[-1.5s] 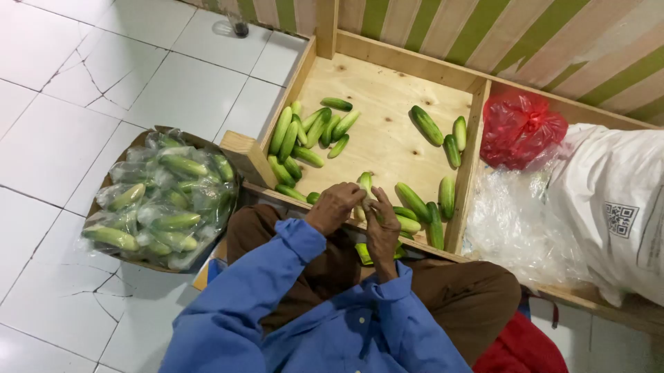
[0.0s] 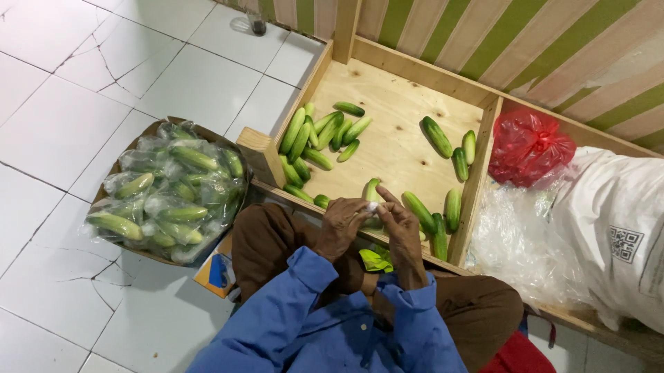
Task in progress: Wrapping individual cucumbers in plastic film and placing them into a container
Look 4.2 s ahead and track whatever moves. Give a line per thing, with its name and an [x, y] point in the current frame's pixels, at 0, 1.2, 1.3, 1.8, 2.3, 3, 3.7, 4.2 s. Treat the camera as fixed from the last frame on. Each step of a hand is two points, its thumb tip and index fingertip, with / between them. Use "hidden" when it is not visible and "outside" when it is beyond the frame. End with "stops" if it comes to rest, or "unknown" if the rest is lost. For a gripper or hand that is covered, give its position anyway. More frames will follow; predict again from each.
plastic-wrapped cucumber: [372, 216] [343, 223] [342, 228] [278, 223] [221, 211] [193, 198] [191, 202] hidden
left hand: [368, 210]/[372, 205] [351, 223]/[344, 211] [344, 221]/[340, 215] [259, 214]/[261, 217] [193, 195]/[202, 201] [160, 172]/[160, 178] [156, 168]/[146, 179] [199, 179]/[200, 179]
right hand: [376, 207]/[375, 215] [355, 214]/[354, 222] [350, 214]/[349, 223] [291, 234]/[294, 198] [230, 217]/[241, 191] [192, 220]/[186, 196] [188, 219]/[188, 192] [234, 203]/[227, 196]

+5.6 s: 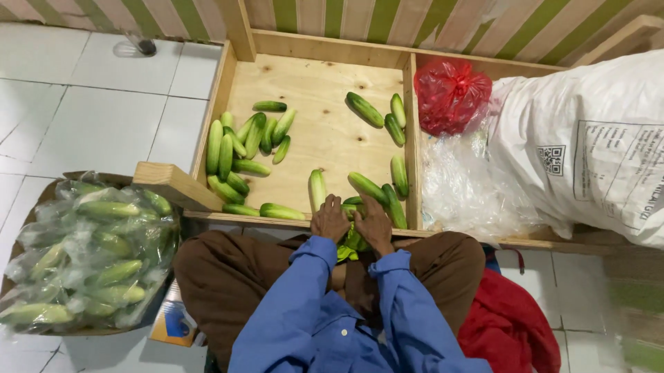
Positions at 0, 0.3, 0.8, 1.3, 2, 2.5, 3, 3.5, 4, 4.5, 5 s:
lime green cloth: [351, 246] [351, 246] [351, 246] [351, 246] [351, 246] [351, 246] [351, 246] [351, 246] [351, 246] [335, 248] [322, 233]
slim dark-tipped cucumber: hidden hidden hidden hidden hidden hidden hidden [340, 198] [329, 199] [305, 218] [319, 245]
small dark green cucumber: [354, 201] [354, 201] [354, 201] [354, 201] [351, 200] [351, 199] [352, 197] [362, 187] [362, 221] stops
thick light green cucumber: [350, 210] [350, 210] [350, 210] [350, 210] [350, 210] [350, 210] [347, 205] [353, 205] [357, 197] stops
left hand: [343, 212]/[341, 200] [351, 212]/[341, 207] [349, 207]/[341, 202] [344, 211]/[340, 198] [348, 217]/[341, 204] [344, 216]/[344, 199] [342, 213]/[345, 199] [343, 196]/[338, 192] [320, 188]/[323, 187] [293, 202]/[305, 196] [324, 215]/[328, 214]
right hand: [353, 214]/[360, 194] [352, 211]/[360, 196] [351, 208]/[351, 204] [355, 206]/[360, 192] [356, 209]/[357, 196] [356, 203]/[361, 198] [357, 202]/[363, 196] [360, 194]/[369, 188] [334, 234]/[349, 220] [345, 247]/[342, 240] [330, 244]/[329, 230]

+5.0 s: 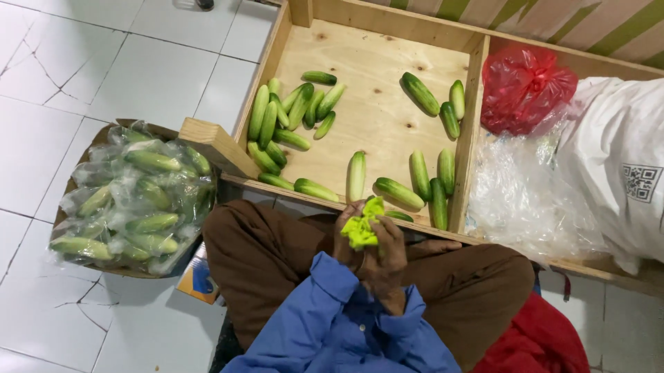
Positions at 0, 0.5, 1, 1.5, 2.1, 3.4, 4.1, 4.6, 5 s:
lime green cloth: [362, 225] [380, 216] [410, 199] [378, 228] hidden [373, 234] stops
slim dark-tipped cucumber: [353, 233] [370, 239] [385, 223] [363, 199] [430, 184] [447, 179] [397, 174] [375, 190] [366, 183]
small clear plastic bag: hidden hidden hidden hidden hidden [465, 179] [415, 194] [409, 197] [393, 205]
left hand: [363, 204]/[367, 203] [378, 212]/[382, 205] [379, 210]/[384, 204] [362, 186]/[372, 199] [442, 189]/[435, 194] [462, 175]/[455, 186] [412, 188]/[406, 181] [396, 212]/[389, 186] [389, 198]/[379, 194]
right hand: [369, 237]/[371, 223] [384, 222]/[393, 210] [403, 205]/[404, 196] [371, 237]/[374, 236] [467, 215]/[470, 197] [462, 204]/[459, 194] [456, 196]/[460, 182] [414, 197]/[430, 196] [401, 197]/[407, 195]

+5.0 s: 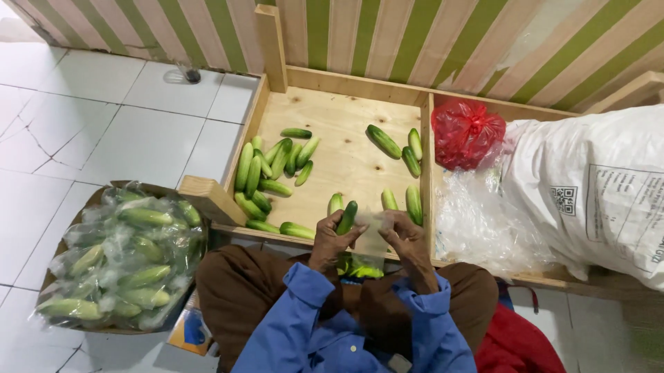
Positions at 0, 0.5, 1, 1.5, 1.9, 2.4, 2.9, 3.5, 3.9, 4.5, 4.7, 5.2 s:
slim dark-tipped cucumber: [347, 218] [333, 216] [361, 218] [383, 242] [369, 245] [378, 247] [366, 249] [372, 242] [369, 243] [350, 244] [353, 244] [360, 243]
small clear plastic bag: [371, 234] [364, 223] [330, 210] [336, 220] [343, 228] [354, 234] [350, 236] [340, 237] [342, 238] [345, 239] [355, 239] [356, 235]
left hand: [368, 229]/[359, 226] [353, 223]/[345, 219] [359, 226]/[356, 218] [338, 228]/[328, 221] [347, 237]/[345, 239] [344, 237]/[348, 234] [342, 245]/[343, 246] [325, 233]/[325, 230] [331, 225]/[329, 221] [343, 227]/[344, 226] [350, 227]/[352, 225] [352, 232]/[346, 225]
right hand: [377, 226]/[382, 223] [381, 217]/[383, 206] [349, 228]/[361, 219] [395, 222]/[390, 215] [356, 231]/[358, 234] [358, 238]/[367, 238] [353, 246]/[364, 227] [365, 244]/[366, 234] [368, 250]/[381, 233] [357, 253]/[355, 239] [353, 249]/[355, 234] [371, 237]/[371, 232]

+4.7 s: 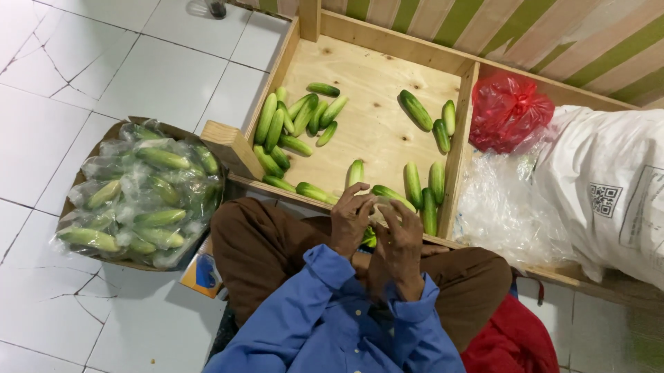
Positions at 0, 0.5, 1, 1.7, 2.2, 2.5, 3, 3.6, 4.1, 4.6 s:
slim dark-tipped cucumber: [375, 216] [381, 215] [390, 216] [376, 217] [376, 213] [378, 217] [388, 218] [382, 217] [382, 225] [384, 224]
small clear plastic bag: [377, 211] [378, 207] [391, 209] [381, 207] [378, 205] [380, 207] [392, 210] [381, 209] [387, 215] [387, 214]
left hand: [373, 198]/[376, 196] [375, 203]/[370, 195] [377, 203]/[381, 201] [388, 212]/[384, 194] [386, 194]/[379, 196] [392, 198]/[388, 203] [400, 204]/[391, 204] [395, 210]/[394, 200] [388, 200]/[390, 209] [388, 200]/[387, 211]
right hand: [374, 221]/[379, 207] [393, 211]/[395, 206] [401, 211]/[410, 198] [402, 207]/[406, 204] [388, 210]/[392, 204] [391, 210]/[403, 190] [398, 203]/[404, 201] [391, 209]/[397, 204] [398, 207]/[399, 199] [391, 209]/[397, 200]

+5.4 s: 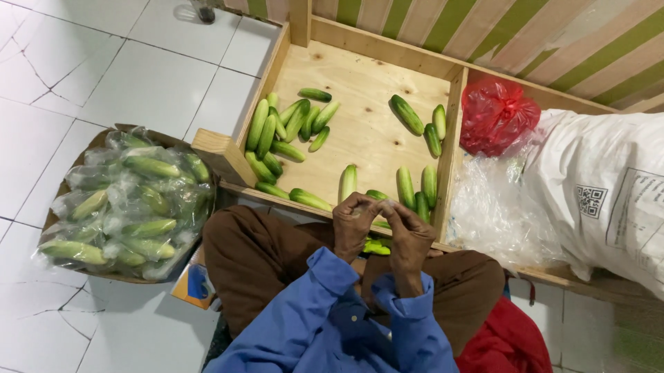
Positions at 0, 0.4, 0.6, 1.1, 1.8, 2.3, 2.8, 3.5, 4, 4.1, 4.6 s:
slim dark-tipped cucumber: [376, 218] [372, 202] [363, 216] [361, 239] [354, 231] [356, 220] [356, 217] [352, 218] stops
small clear plastic bag: [373, 209] [370, 193] [362, 193] [356, 216] [367, 208] [357, 211] [357, 208] [353, 209] stops
left hand: [382, 199]/[382, 207] [349, 186]/[360, 184] [344, 201]/[368, 214] [354, 220]/[358, 223] [356, 215]/[355, 208] [354, 210]/[359, 201] [357, 203]/[354, 199] [350, 207]/[349, 202] stops
right hand: [381, 204]/[385, 199] [385, 178]/[385, 174] [369, 201]/[370, 200] [365, 241]/[366, 237] [365, 224]/[360, 220] [365, 203]/[364, 201] [359, 209]/[361, 203] [356, 210]/[356, 206] stops

